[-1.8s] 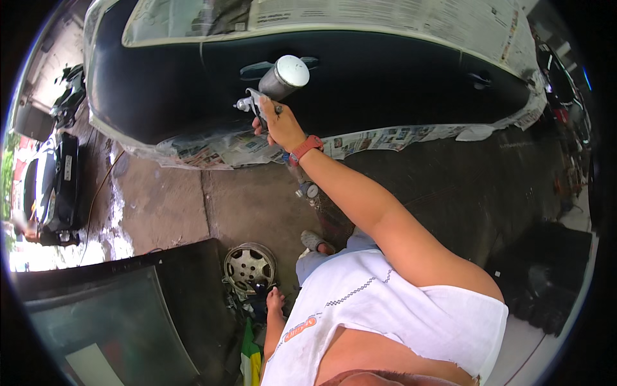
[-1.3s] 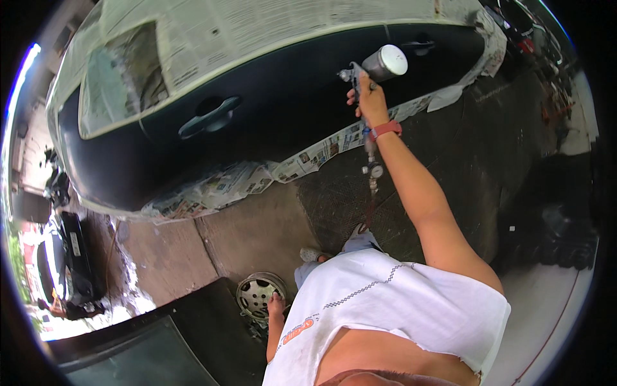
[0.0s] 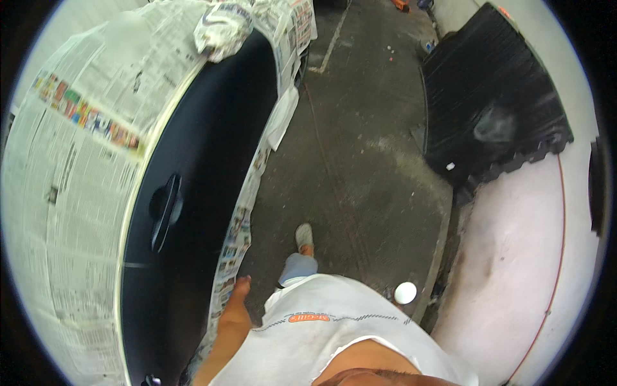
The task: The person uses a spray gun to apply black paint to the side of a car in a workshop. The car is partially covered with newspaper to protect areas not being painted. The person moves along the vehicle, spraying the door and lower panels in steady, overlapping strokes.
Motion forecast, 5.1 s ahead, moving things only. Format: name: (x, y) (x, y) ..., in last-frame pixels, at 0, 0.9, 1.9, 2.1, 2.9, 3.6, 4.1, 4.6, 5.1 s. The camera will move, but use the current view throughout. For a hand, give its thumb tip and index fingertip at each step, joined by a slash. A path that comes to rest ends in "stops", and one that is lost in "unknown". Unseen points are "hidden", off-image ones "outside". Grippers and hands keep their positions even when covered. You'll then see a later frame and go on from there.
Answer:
metal spray gun with paint cup and air hose: (403, 293) (432, 146) (416, 35) (410, 20) outside outside outside outside outside
left hand: (250, 275)/(248, 280) (312, 154)/(308, 156) (347, 38)/(343, 44) (356, 44)/(354, 51) outside (306, 0)/(308, 4) outside outside/(257, 1) outside/(228, 1)
right hand: (382, 298)/(391, 289) (421, 147)/(427, 144) (408, 36)/(410, 33) (405, 22)/(405, 20) outside outside outside outside outside

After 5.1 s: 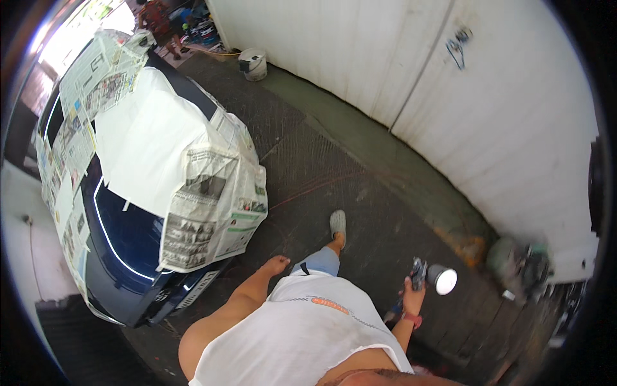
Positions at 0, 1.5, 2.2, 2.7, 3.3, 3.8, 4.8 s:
metal spray gun with paint cup and air hose: (431, 277) (362, 58) (313, 6) outside (234, 8) (210, 21) (207, 21)
left hand: (289, 260)/(285, 261) (338, 188)/(339, 195) (325, 177)/(332, 183) (296, 71)/(290, 77) (260, 26)/(260, 26) (255, 77)/(256, 88) (284, 74)/(286, 84)
right hand: (408, 279)/(414, 272) (371, 69)/(354, 59) (312, 12)/(305, 12) outside/(298, 8) (236, 6)/(235, 17) (210, 20)/(216, 30) (213, 18)/(217, 27)

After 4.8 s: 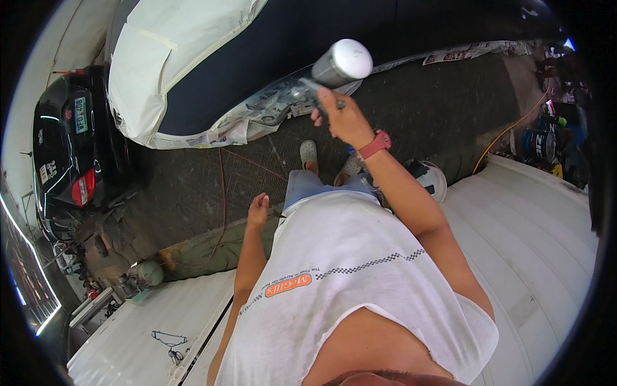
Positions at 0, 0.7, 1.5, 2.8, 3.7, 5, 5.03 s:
metal spray gun with paint cup and air hose: (330, 77) (429, 48) (412, 35) (444, 96) (515, 143) (576, 139) (577, 140)
left hand: (267, 196)/(263, 194) (267, 191)/(265, 192) (271, 196)/(270, 196) (260, 152)/(258, 152) (349, 118)/(342, 114) (472, 61)/(465, 60) (473, 66)/(466, 65)
right hand: (322, 91)/(311, 101) (427, 47)/(406, 62) (412, 29)/(390, 45) (434, 91)/(419, 91) (515, 143)/(505, 130) (577, 138)/(570, 131) (578, 138)/(571, 131)

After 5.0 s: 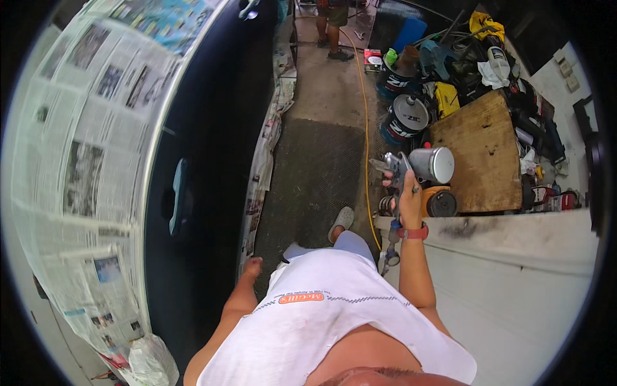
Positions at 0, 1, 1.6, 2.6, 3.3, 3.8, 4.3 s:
metal spray gun with paint cup and air hose: (414, 168) (379, 9) outside outside (240, 144) (218, 264) (230, 319)
left hand: (260, 256)/(259, 259) (268, 137)/(268, 141) (313, 167)/(314, 173) (334, 153)/(332, 163) (294, 144)/(293, 144) (265, 232)/(268, 236) (270, 288)/(267, 286)
right hand: (412, 172)/(394, 172) (373, 7)/(367, 15) outside outside/(317, 5) (249, 150)/(258, 162) (224, 266)/(239, 268) (242, 323)/(235, 325)

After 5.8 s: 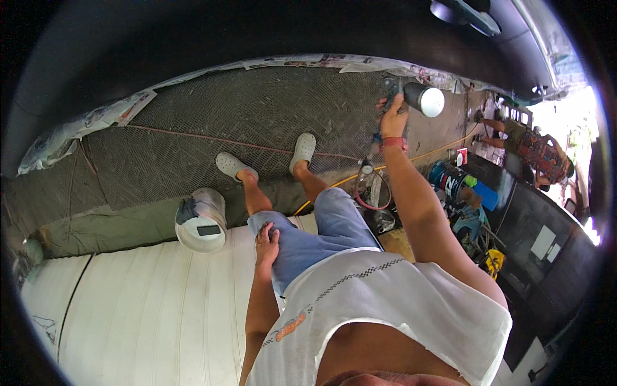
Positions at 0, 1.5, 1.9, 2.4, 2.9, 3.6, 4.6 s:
metal spray gun with paint cup and air hose: (409, 96) (186, 90) (348, 90) (393, 102) (233, 102) (241, 82) (340, 89)
left hand: (277, 231)/(271, 223) (244, 245)/(240, 239) (255, 240)/(250, 233) (274, 243)/(263, 231) (280, 244)/(268, 230) (271, 243)/(261, 230) (237, 244)/(233, 237)
right hand: (400, 93)/(385, 100) (175, 105)/(180, 111) (332, 94)/(326, 103) (379, 96)/(369, 101) (220, 113)/(223, 98) (229, 98)/(226, 103) (324, 99)/(314, 106)

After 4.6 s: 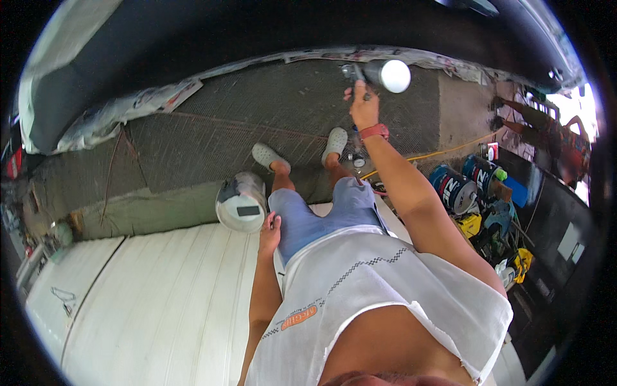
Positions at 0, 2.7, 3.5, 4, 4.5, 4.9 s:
metal spray gun with paint cup and air hose: (373, 74) (168, 88) (483, 96) (502, 90) (216, 45) (126, 56)
right hand: (360, 82)/(351, 89) (153, 103)/(161, 106) (480, 96)/(459, 99) (500, 86)/(475, 81) (194, 76)/(200, 79) (114, 79)/(126, 90)

